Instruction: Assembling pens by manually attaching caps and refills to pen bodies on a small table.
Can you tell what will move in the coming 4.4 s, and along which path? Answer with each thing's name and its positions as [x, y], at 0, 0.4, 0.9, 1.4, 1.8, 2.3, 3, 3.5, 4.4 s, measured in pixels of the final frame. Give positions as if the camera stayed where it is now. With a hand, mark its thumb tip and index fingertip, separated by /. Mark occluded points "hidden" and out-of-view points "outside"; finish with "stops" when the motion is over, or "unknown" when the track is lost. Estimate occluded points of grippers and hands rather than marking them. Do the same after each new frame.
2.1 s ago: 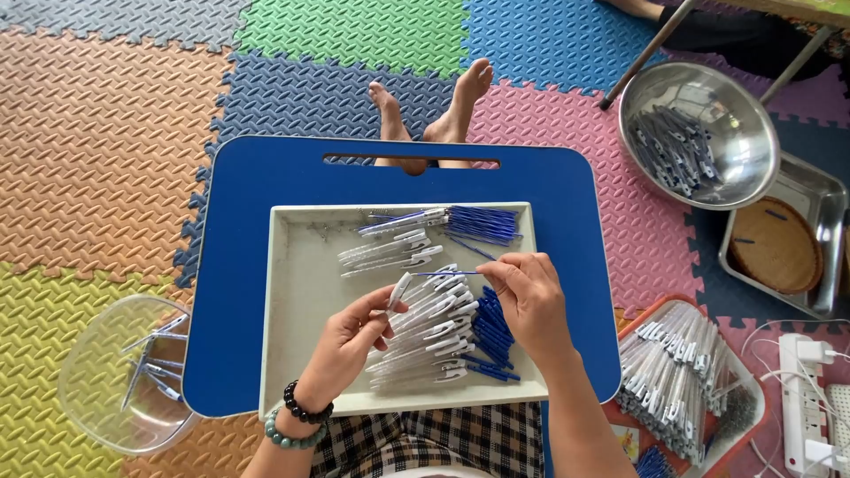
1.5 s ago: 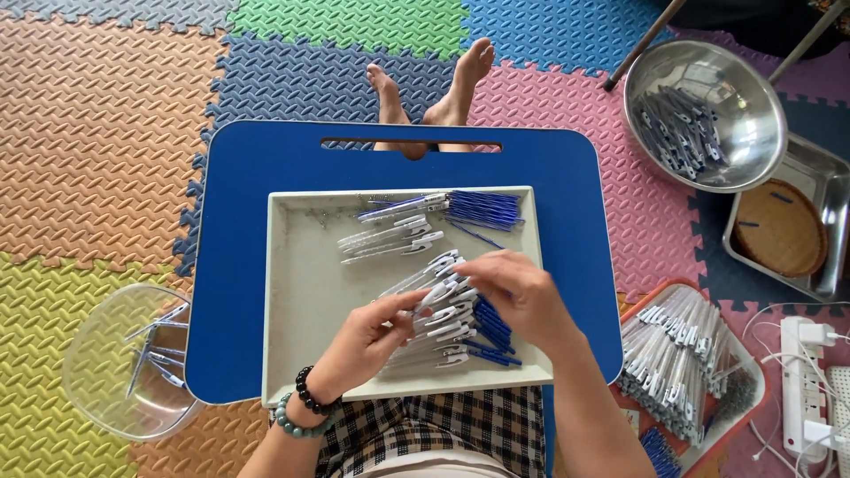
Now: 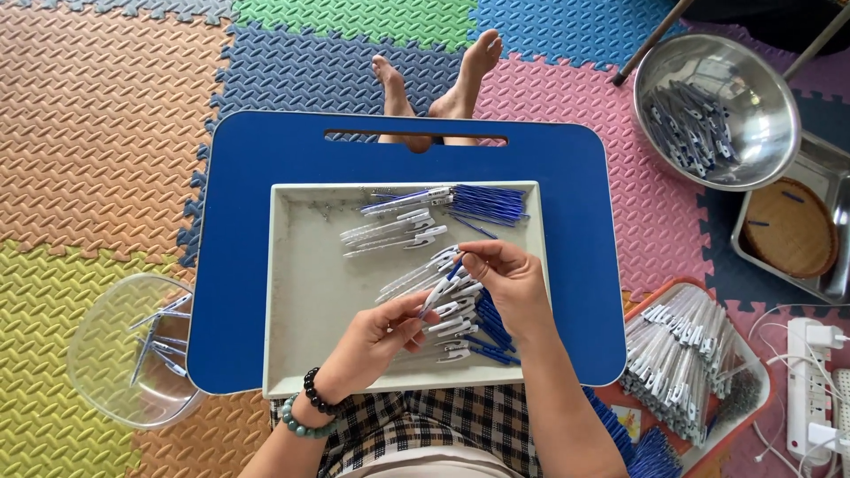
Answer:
clear pen barrel with white clip: [437, 292] [434, 286] [429, 291] [428, 293] [427, 295] [430, 301] [420, 297] [420, 302] [139, 320]
left hand: [419, 328]/[434, 295] [415, 317]/[427, 288] [413, 320]/[425, 295] [411, 322]/[424, 299] [412, 325]/[424, 299] [413, 333]/[426, 303] [404, 328]/[417, 300] [405, 330]/[419, 303] [139, 344]/[133, 332]
right hand: [465, 265]/[463, 246] [450, 261]/[447, 256] [445, 267]/[445, 275] [441, 266]/[441, 276] [442, 267]/[447, 279] [444, 260]/[455, 294] [430, 260]/[447, 297] [434, 273]/[437, 292] [440, 225]/[439, 214]

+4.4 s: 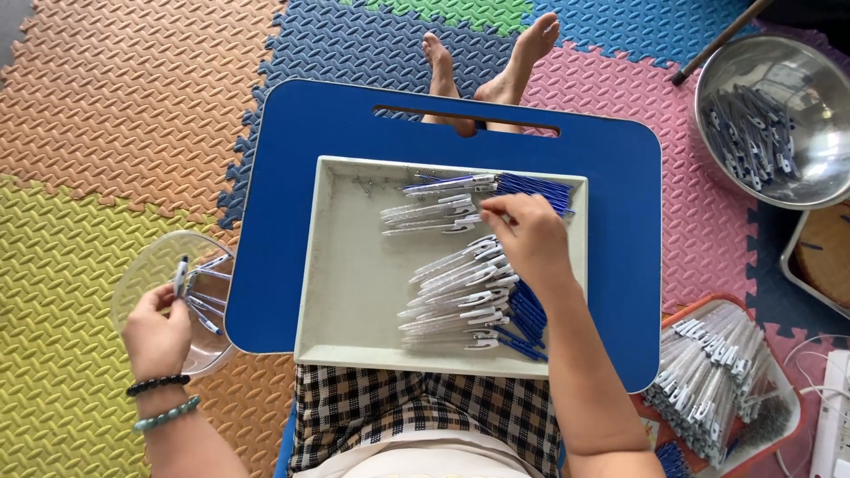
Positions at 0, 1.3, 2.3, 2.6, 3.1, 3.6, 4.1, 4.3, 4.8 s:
clear pen barrel with white clip: hidden hidden [457, 243] [459, 249] [456, 260] [407, 251] [396, 239] [410, 242] [435, 260]
thin blue ink refill: hidden hidden [427, 224] [427, 224] [427, 224] [430, 216] [444, 207] [478, 202] [498, 227]
left hand: [179, 301]/[175, 290] [429, 225]/[434, 218] [432, 268]/[445, 254] [431, 275]/[444, 261] [431, 281]/[445, 267] [396, 282]/[405, 261] [379, 272]/[392, 243] [391, 274]/[405, 247] [403, 284]/[426, 262]
right hand: [484, 216]/[484, 204] [453, 190]/[449, 177] [501, 217]/[511, 206] [494, 228]/[500, 217] [484, 243]/[491, 232] [446, 202]/[437, 198] [478, 194]/[471, 192] [516, 198]/[511, 197] [537, 212]/[532, 214]

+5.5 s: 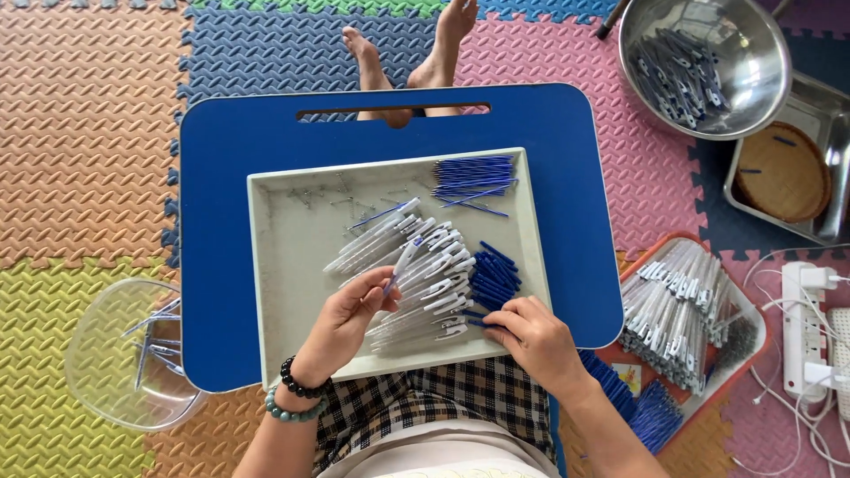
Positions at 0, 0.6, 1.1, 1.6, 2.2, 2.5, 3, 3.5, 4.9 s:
clear pen barrel with white clip: [402, 264] [378, 272] [418, 271] [406, 273] [403, 274] [410, 279] [414, 280] [411, 279] [203, 263]
blue pen cap: [481, 323] [481, 269] [460, 243] [437, 227] [436, 243] [437, 247] [437, 243] [430, 250] hidden
left hand: [379, 290]/[398, 266] [382, 301]/[391, 277] [395, 303]/[408, 281] [390, 298]/[404, 277] [388, 300]/[399, 276] [390, 303]/[404, 281] [389, 310]/[405, 286] [388, 310]/[401, 284] [199, 299]/[200, 277]
right hand: [485, 326]/[488, 319] [495, 277]/[493, 268] [483, 248]/[474, 243] [457, 230]/[450, 227] [461, 233]/[449, 236] [459, 233]/[447, 234] [448, 237]/[444, 225] [435, 249]/[431, 243] [449, 188]/[443, 184]

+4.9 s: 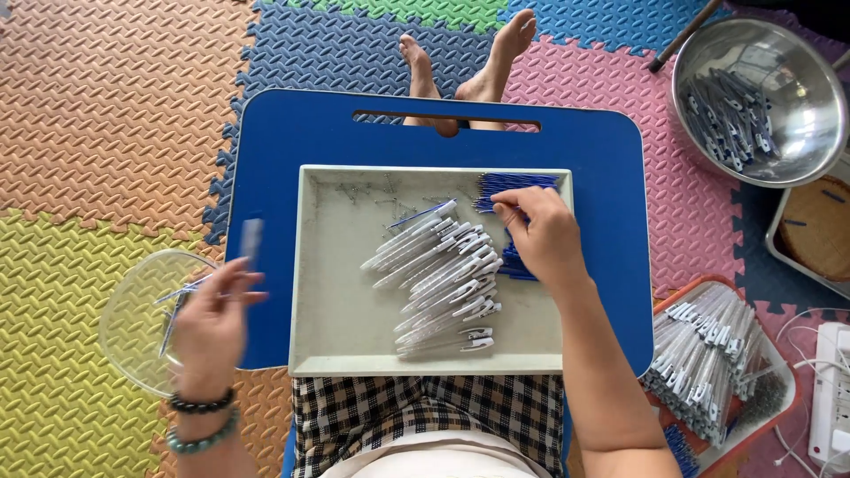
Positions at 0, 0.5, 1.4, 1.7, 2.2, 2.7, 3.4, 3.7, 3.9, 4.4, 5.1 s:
clear pen barrel with white clip: hidden hidden [441, 261] [441, 264] [426, 260] [383, 247] [428, 268] [457, 291] [453, 284] [450, 281] [464, 292]
thin blue ink refill: [420, 214] [420, 214] [420, 214] [420, 214] [420, 214] [424, 204] [475, 240] [492, 267] hidden hidden hidden
blue pen cap: hidden hidden hidden hidden hidden hidden hidden hidden hidden [535, 262] [499, 264]
left hand: [240, 283]/[244, 262] [276, 259]/[277, 241] [422, 285]/[426, 269] [421, 287]/[424, 271] [407, 286]/[410, 269] [372, 280]/[380, 252] [394, 294]/[413, 272] [422, 305]/[446, 285] [424, 304]/[443, 283] [422, 301]/[441, 279] [425, 312]/[449, 291]
right hand: [496, 204]/[491, 200] [463, 209]/[466, 209] [474, 235]/[481, 228] [472, 239]/[478, 231] [446, 243]/[445, 236] [447, 198]/[449, 197] [507, 222]/[496, 221] [504, 255]/[493, 254] [537, 246]/[539, 244] [527, 261]/[528, 260] [502, 263]/[510, 246]

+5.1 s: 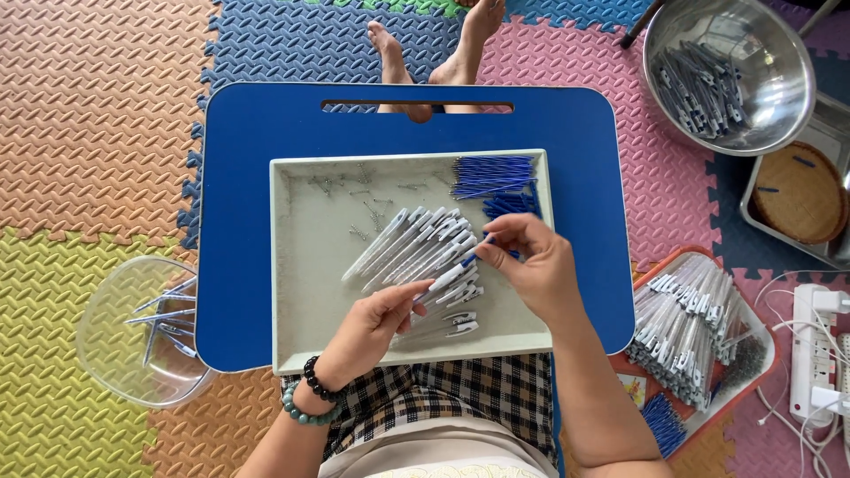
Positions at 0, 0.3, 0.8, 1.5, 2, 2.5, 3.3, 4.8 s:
clear pen barrel with white clip: [444, 281] [443, 282] [444, 281] [442, 284] [204, 243] hidden hidden hidden
left hand: [406, 304]/[429, 281] [414, 309]/[431, 283] [416, 311]/[431, 283] [415, 313]/[430, 285] [211, 282]/[214, 255] [245, 261]/[239, 241] [408, 287]/[413, 272] [400, 285]/[403, 270]
right hand: [478, 250]/[485, 232] [479, 236]/[483, 235] [465, 249]/[468, 251] [464, 252]/[463, 257] [483, 196]/[482, 197] [438, 175]/[441, 172] [439, 228]/[444, 214] [473, 223]/[468, 220]

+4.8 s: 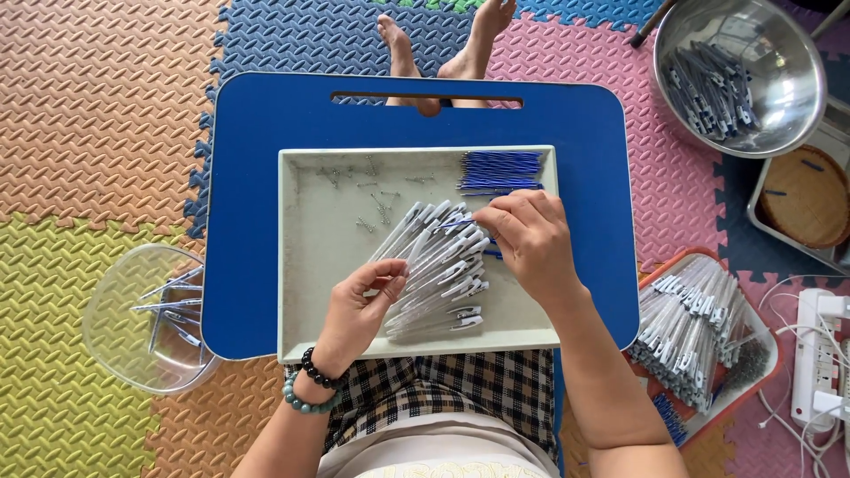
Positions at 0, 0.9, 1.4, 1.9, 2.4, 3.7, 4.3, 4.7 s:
clear pen barrel with white clip: [417, 248] [429, 262] [437, 261] [428, 265] [437, 271] [436, 276] [182, 255] hidden
blue pen cap: hidden [519, 258] [495, 228] [469, 224] [462, 247] [451, 248] hidden hidden
left hand: [404, 279]/[406, 264] [415, 287]/[421, 272] [423, 288]/[431, 276] [418, 286]/[424, 272] [419, 294]/[422, 277] [424, 300]/[430, 287] [197, 290]/[185, 278] [285, 253]/[281, 245]
right hand: [479, 218]/[474, 215] [524, 263]/[526, 257] [500, 234]/[487, 229] [482, 227]/[469, 221] [474, 240]/[460, 238] [453, 240]/[446, 239] [468, 174]/[472, 171] [424, 174]/[427, 171]

